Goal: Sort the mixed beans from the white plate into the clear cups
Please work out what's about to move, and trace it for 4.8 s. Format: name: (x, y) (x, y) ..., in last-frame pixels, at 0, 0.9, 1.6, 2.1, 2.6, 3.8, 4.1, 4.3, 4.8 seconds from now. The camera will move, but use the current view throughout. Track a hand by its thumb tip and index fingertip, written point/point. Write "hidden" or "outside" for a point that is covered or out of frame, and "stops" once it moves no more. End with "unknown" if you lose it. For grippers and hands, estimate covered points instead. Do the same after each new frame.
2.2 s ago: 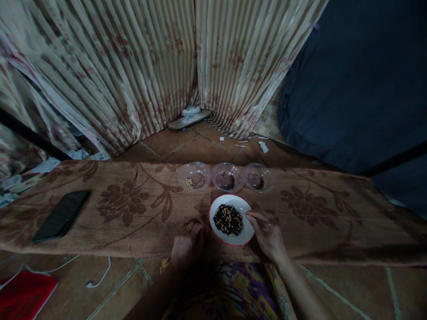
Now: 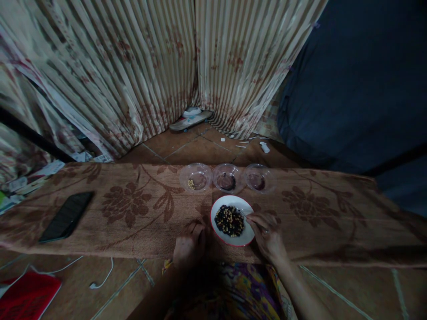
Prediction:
metal tweezers: (252, 221) (270, 215) (250, 218) (248, 217) (250, 219) (249, 221) stops
right hand: (248, 222)/(245, 221) (265, 212)/(259, 211) (247, 218)/(243, 217) (245, 218)/(242, 218) (248, 220)/(244, 220) stops

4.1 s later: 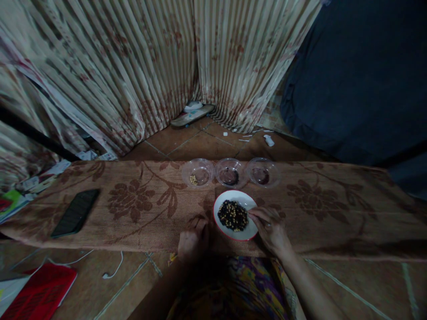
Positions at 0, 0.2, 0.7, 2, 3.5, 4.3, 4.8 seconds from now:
metal tweezers: (252, 215) (252, 215) (250, 216) (257, 218) hidden (261, 217) (258, 215)

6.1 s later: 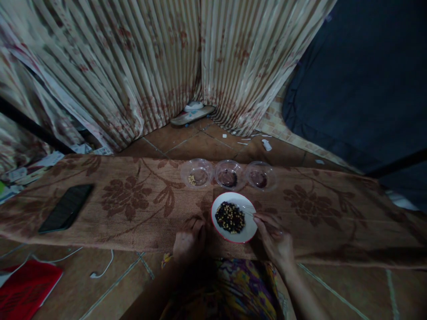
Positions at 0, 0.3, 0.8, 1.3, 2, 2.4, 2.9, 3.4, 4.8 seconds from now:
metal tweezers: (260, 221) (263, 225) (260, 224) (260, 223) (263, 222) (240, 192) (235, 184) hidden (259, 222)
right hand: (256, 221)/(253, 219) (260, 226)/(256, 224) (257, 224)/(253, 222) (256, 224)/(253, 223) (258, 222)/(253, 220) (235, 192)/(230, 190) (231, 184)/(226, 184) unknown

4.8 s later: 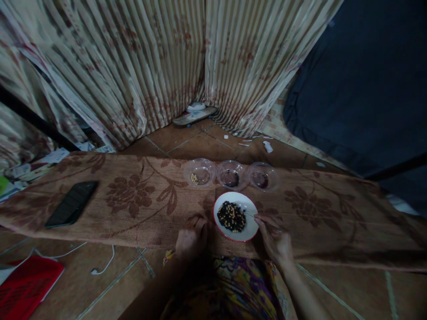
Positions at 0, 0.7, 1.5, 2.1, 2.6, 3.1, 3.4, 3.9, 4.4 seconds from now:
metal tweezers: (260, 221) (266, 192) (256, 216) (254, 217) stops
right hand: (258, 220)/(254, 219) (260, 189)/(255, 189) (253, 215)/(250, 215) stops

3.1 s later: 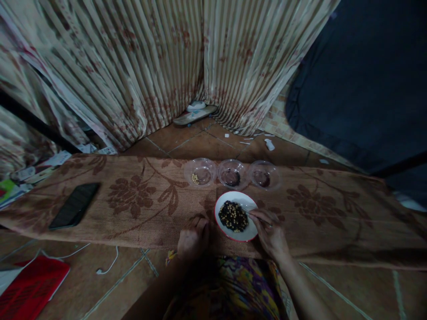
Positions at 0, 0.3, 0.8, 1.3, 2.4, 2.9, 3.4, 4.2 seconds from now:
metal tweezers: (254, 217) (254, 217) (254, 217) (256, 218) (271, 215) (247, 223) (240, 221) (269, 219)
right hand: (251, 217)/(248, 216) (252, 218)/(249, 216) (251, 218)/(248, 216) (253, 218)/(250, 216) (266, 214)/(262, 212) (243, 222)/(239, 222) (237, 220)/(232, 219) (264, 218)/(261, 218)

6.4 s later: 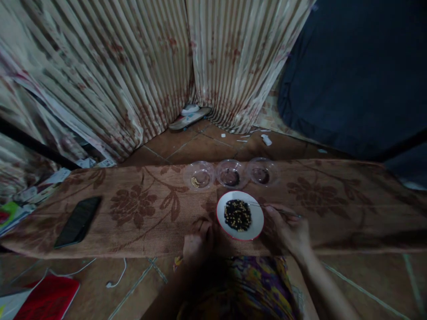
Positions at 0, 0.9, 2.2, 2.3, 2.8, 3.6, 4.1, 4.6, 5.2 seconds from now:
metal tweezers: (273, 210) (269, 217) (267, 218) (267, 218) (260, 201) (277, 209) (266, 216) stops
right hand: (267, 208)/(265, 208) (265, 216)/(261, 216) (264, 217)/(260, 216) (264, 217)/(260, 216) (253, 199)/(249, 199) (268, 206)/(266, 206) (262, 216)/(259, 216) stops

